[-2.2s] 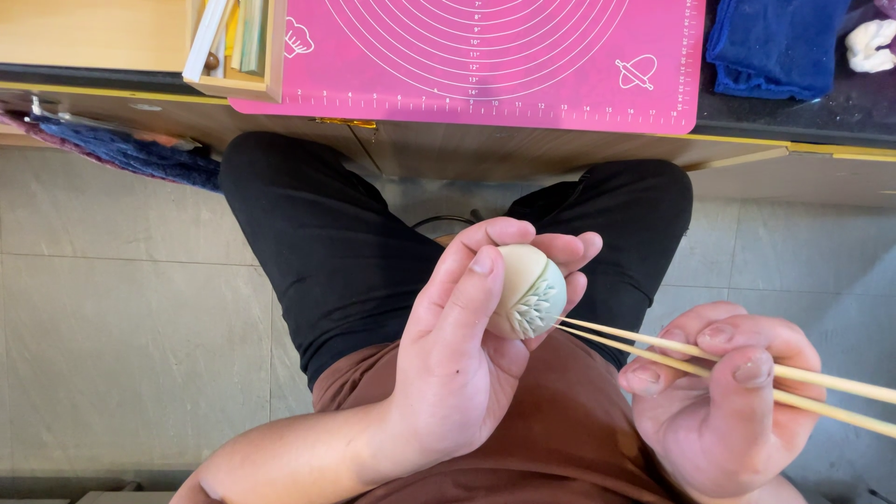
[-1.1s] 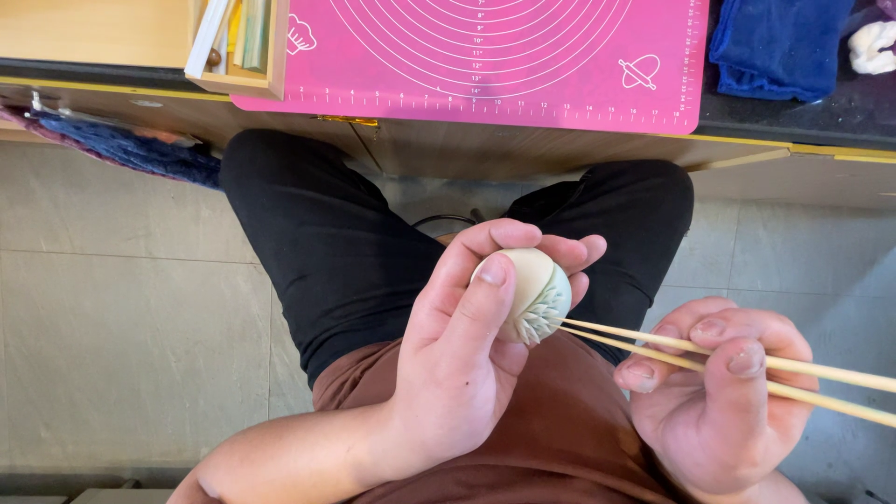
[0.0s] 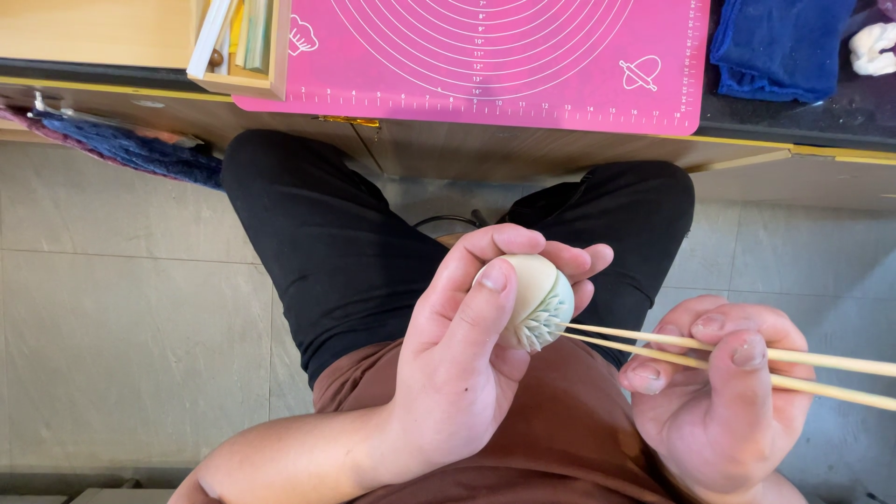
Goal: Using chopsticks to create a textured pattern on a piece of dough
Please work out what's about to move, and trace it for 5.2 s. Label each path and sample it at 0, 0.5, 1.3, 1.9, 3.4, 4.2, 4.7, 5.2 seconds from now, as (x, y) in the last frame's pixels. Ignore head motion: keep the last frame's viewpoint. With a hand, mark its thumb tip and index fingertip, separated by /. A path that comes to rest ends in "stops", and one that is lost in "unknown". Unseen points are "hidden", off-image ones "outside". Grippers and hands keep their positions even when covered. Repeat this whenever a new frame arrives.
pair of wooden chopsticks: (742, 361) (742, 361) (744, 366) (747, 370) (746, 379) (746, 380) (746, 378) (748, 371)
right hand: (742, 337)/(705, 341) (745, 337)/(710, 337) (747, 344)/(724, 351) (748, 346)/(722, 349) (751, 359)/(720, 365) (757, 365)/(731, 365) (757, 355)/(731, 358) (758, 349)/(738, 352)

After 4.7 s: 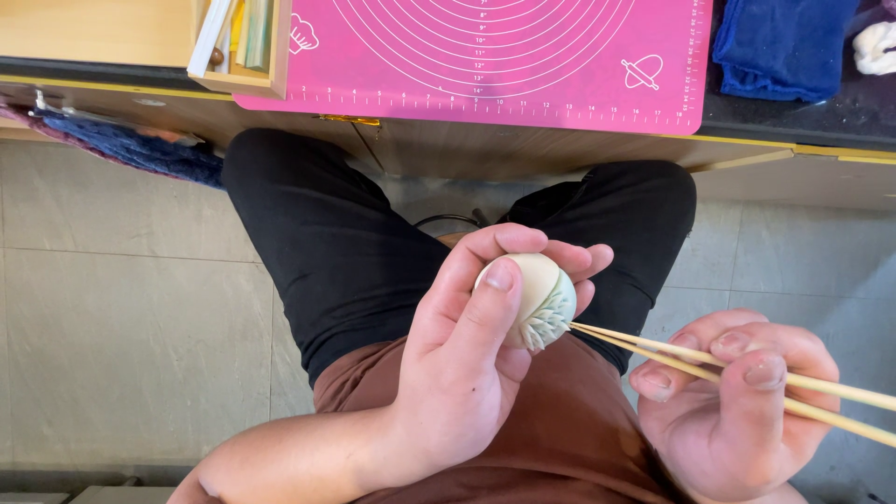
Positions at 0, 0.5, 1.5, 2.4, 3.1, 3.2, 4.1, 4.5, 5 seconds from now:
beige and pale green dough ball: (535, 301) (536, 296) (525, 270) (534, 301) (534, 300) (535, 300) (524, 292) (513, 289) (522, 291)
pair of wooden chopsticks: (749, 379) (751, 372) (856, 183) (753, 401) (747, 399) (747, 399) (760, 392) (738, 370) (742, 370)
left hand: (505, 270)/(541, 252) (502, 267)/(541, 248) (500, 233)/(542, 212) (499, 265)/(545, 243) (495, 269)/(542, 242) (495, 269)/(541, 242) (479, 260)/(533, 214) (472, 234)/(517, 220) (477, 238)/(538, 229)
right hand: (760, 356)/(734, 360) (761, 350)/(740, 353) (868, 157)/(856, 161) (795, 416)/(757, 382) (767, 403)/(729, 377) (763, 401)/(726, 375) (795, 390)/(754, 369) (746, 356)/(722, 351) (745, 353)/(718, 352)

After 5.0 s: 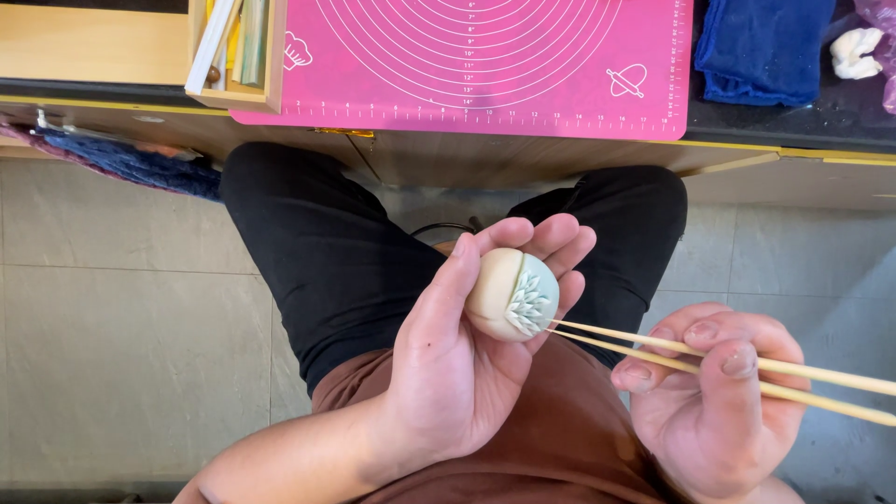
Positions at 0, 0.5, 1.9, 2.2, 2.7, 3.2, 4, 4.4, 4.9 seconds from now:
pair of wooden chopsticks: (729, 367) (723, 361) (715, 355) (719, 358) (724, 361) (728, 368) (734, 373) (731, 380) (729, 385)
left hand: (468, 243)/(526, 233) (469, 239)/(522, 239) (469, 244)/(521, 242) (472, 246)/(525, 246) (475, 253)/(527, 250) stops

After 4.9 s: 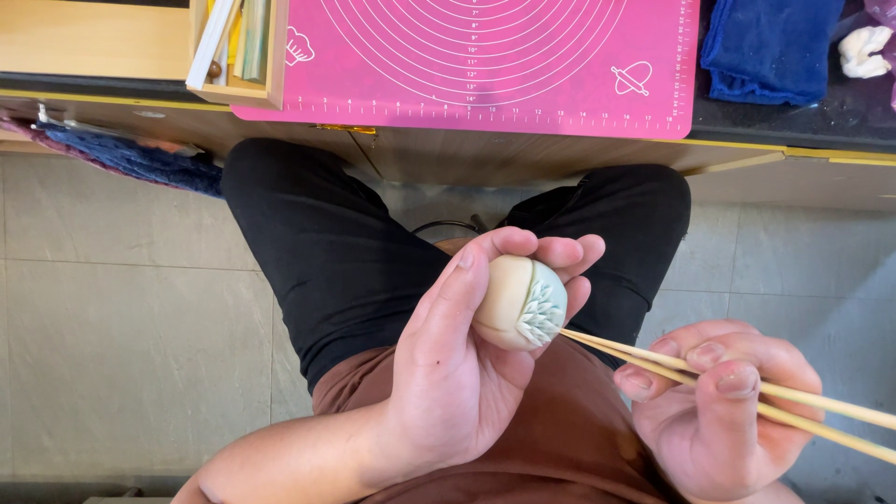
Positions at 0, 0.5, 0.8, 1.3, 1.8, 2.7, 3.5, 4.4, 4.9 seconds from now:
beige and pale green dough ball: (521, 302) (521, 301) (520, 301) (520, 282) (515, 270) (543, 296) (528, 292) stops
pair of wooden chopsticks: (734, 388) (736, 388) (737, 386) (740, 350) (871, 179) (824, 331) (721, 384) stops
left hand: (480, 258)/(531, 248) (477, 255)/(532, 247) (479, 254)/(533, 247) (474, 229)/(547, 209) (504, 217)/(557, 206) (505, 251)/(568, 228) (478, 242)/(554, 233) (485, 244)/(554, 233) (485, 245)/(552, 234)
right hand: (737, 369)/(708, 366) (746, 373)/(718, 368) (747, 371)/(716, 369) (770, 336)/(727, 326) (894, 143)/(864, 143) (856, 317)/(816, 311) (747, 389)/(714, 367) (746, 385)/(717, 363) (739, 382)/(708, 361)

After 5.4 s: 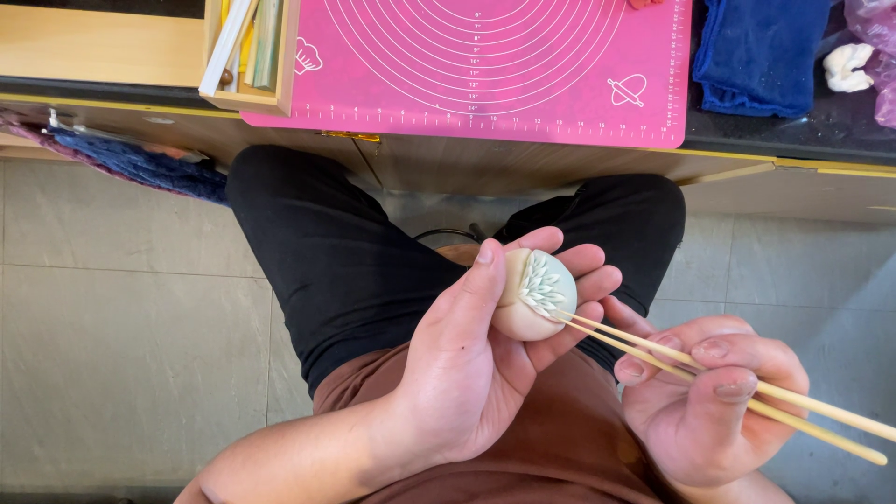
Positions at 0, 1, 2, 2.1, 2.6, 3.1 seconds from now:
pair of wooden chopsticks: (722, 379) (719, 366) stops
left hand: (489, 246)/(557, 236) (483, 250)/(540, 224) (483, 253)/(535, 225) (485, 252)/(537, 224) (483, 254)/(543, 228) (485, 258)/(547, 234)
right hand: (735, 377)/(707, 359) (727, 352)/(701, 346) (721, 347)/(695, 345) (720, 345)/(694, 343) (721, 343)/(695, 341) (726, 345)/(705, 344)

